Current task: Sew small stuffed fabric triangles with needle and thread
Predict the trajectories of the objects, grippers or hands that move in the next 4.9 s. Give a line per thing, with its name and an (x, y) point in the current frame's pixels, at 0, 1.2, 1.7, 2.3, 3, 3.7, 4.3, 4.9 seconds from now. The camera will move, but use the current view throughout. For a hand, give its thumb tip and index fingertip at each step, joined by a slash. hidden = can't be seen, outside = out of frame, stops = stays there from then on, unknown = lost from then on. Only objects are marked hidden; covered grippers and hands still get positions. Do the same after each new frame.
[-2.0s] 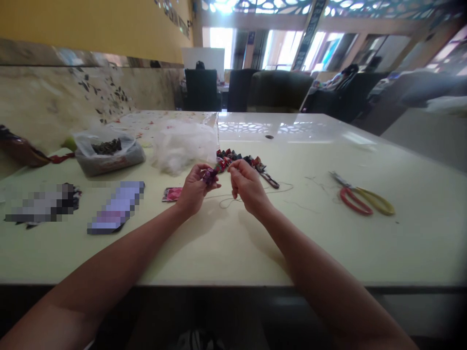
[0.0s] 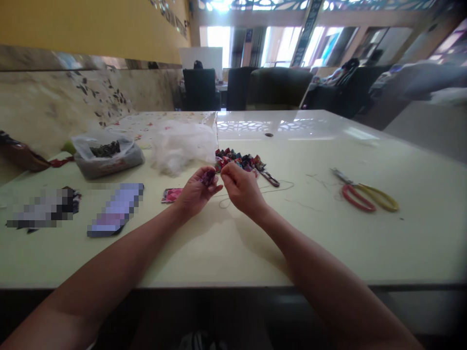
left hand: (216, 182)/(211, 171) (215, 176)/(212, 172) (215, 179)/(212, 172) (214, 181)/(211, 172) (211, 179)/(210, 170) (210, 177)/(204, 170) stops

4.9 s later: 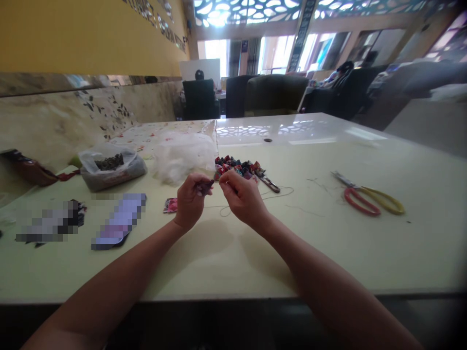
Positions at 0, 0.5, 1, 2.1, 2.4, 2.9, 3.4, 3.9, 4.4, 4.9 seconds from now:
small purple fabric pouch: (204, 187) (205, 186) (206, 186) (208, 186) (208, 185) (211, 187) (211, 187) (213, 190) (213, 191) (218, 187)
left hand: (206, 188)/(208, 182) (203, 188)/(209, 184) (204, 188)/(209, 184) (204, 191)/(209, 184) (207, 188)/(205, 175) (214, 188)/(213, 184) (215, 187)/(211, 183) (219, 190)/(217, 186) (219, 194)/(218, 192) (212, 178)/(216, 177)
right hand: (223, 185)/(223, 190) (224, 184)/(224, 190) (224, 185)/(225, 191) (220, 182)/(226, 185) (220, 183)/(226, 185) (217, 184)/(220, 186) (217, 188)/(221, 191) (218, 189)/(222, 191) (217, 193)/(219, 195) (223, 183)/(227, 188)

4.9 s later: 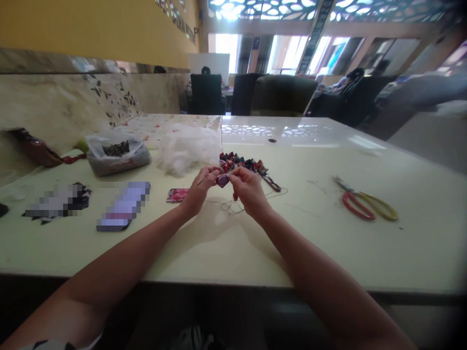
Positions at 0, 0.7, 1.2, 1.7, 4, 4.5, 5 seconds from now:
small purple fabric pouch: (223, 180) (213, 182) (206, 172) (187, 169) hidden hidden hidden
left hand: (218, 171)/(221, 171) (208, 168)/(214, 176) (202, 161)/(209, 166) (184, 159)/(187, 164) unknown
right hand: (228, 176)/(232, 182) (220, 188)/(213, 187) (215, 186)/(212, 193) (238, 172)/(238, 183) (126, 151)/(124, 154) (126, 158)/(124, 159) (126, 145)/(123, 143)

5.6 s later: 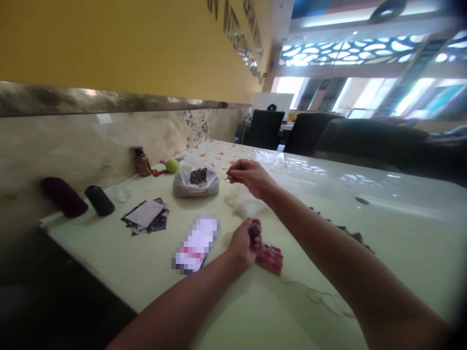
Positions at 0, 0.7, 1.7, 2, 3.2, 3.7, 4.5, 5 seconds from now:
small purple fabric pouch: (255, 231) (279, 253) (285, 263) (285, 261) (280, 257) stops
pinch of dried herbs: (228, 177) (290, 250) hidden hidden hidden hidden hidden hidden
left hand: (253, 219)/(256, 222) (277, 237)/(284, 250) (287, 249)/(289, 257) (285, 248)/(288, 257) (282, 243)/(288, 254) (284, 242)/(290, 254) (286, 245)/(287, 254) (283, 242)/(287, 254)
right hand: (229, 173)/(233, 172) (293, 253)/(291, 252) (299, 259)/(293, 264) (303, 261)/(298, 259) (290, 267)/(279, 262) (292, 269)/(279, 259) (291, 260)/(287, 263) (302, 266)/(285, 254)

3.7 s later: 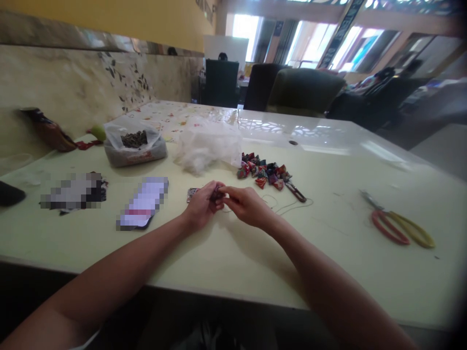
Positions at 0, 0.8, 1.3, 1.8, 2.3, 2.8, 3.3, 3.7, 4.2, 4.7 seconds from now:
small purple fabric pouch: (217, 194) (217, 196) (217, 195) (217, 195) (230, 253) (222, 185) (205, 178) (203, 178) stops
left hand: (219, 181)/(223, 190) (220, 184)/(221, 190) (218, 181)/(221, 190) (219, 181)/(223, 189) (241, 194)/(250, 231) (224, 174)/(224, 180) (205, 168)/(204, 171) stops
right hand: (225, 200)/(218, 197) (224, 193)/(222, 197) (232, 195)/(220, 191) (228, 202)/(218, 198) (238, 185)/(231, 185) (230, 164)/(228, 167) (220, 155)/(217, 156) (203, 161)/(204, 157) (210, 169)/(209, 170) (212, 160)/(216, 163)

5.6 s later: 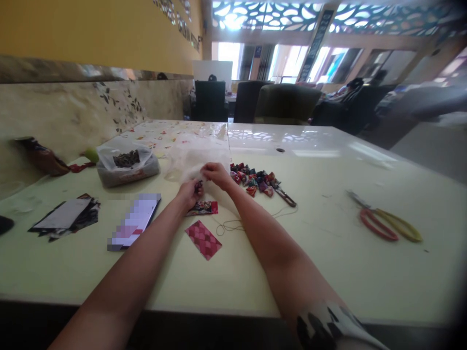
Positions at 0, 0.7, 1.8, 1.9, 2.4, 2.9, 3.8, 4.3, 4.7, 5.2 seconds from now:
small purple fabric pouch: (198, 188) (192, 183) (217, 200) (218, 202) (226, 202) (218, 201) (213, 198) (215, 199) (216, 202) (211, 196)
tuft of white stuffing: (203, 174) (217, 168) (221, 195) (222, 196) (229, 199) (222, 195) (216, 193) (217, 194) (218, 196) (212, 191)
left hand: (201, 180)/(198, 180) (193, 173)/(195, 169) (218, 186)/(226, 188) (220, 186)/(228, 189) (230, 190)/(233, 193) (219, 184)/(226, 187) (212, 182)/(220, 186) (214, 180)/(222, 187) (215, 182)/(223, 192) (208, 176)/(215, 187)
right hand: (204, 173)/(202, 174) (220, 167)/(222, 163) (225, 201)/(220, 204) (225, 203)/(223, 211) (229, 201)/(230, 196) (225, 199)/(222, 202) (226, 200)/(218, 197) (224, 202)/(219, 197) (221, 209)/(217, 206) (224, 205)/(216, 195)

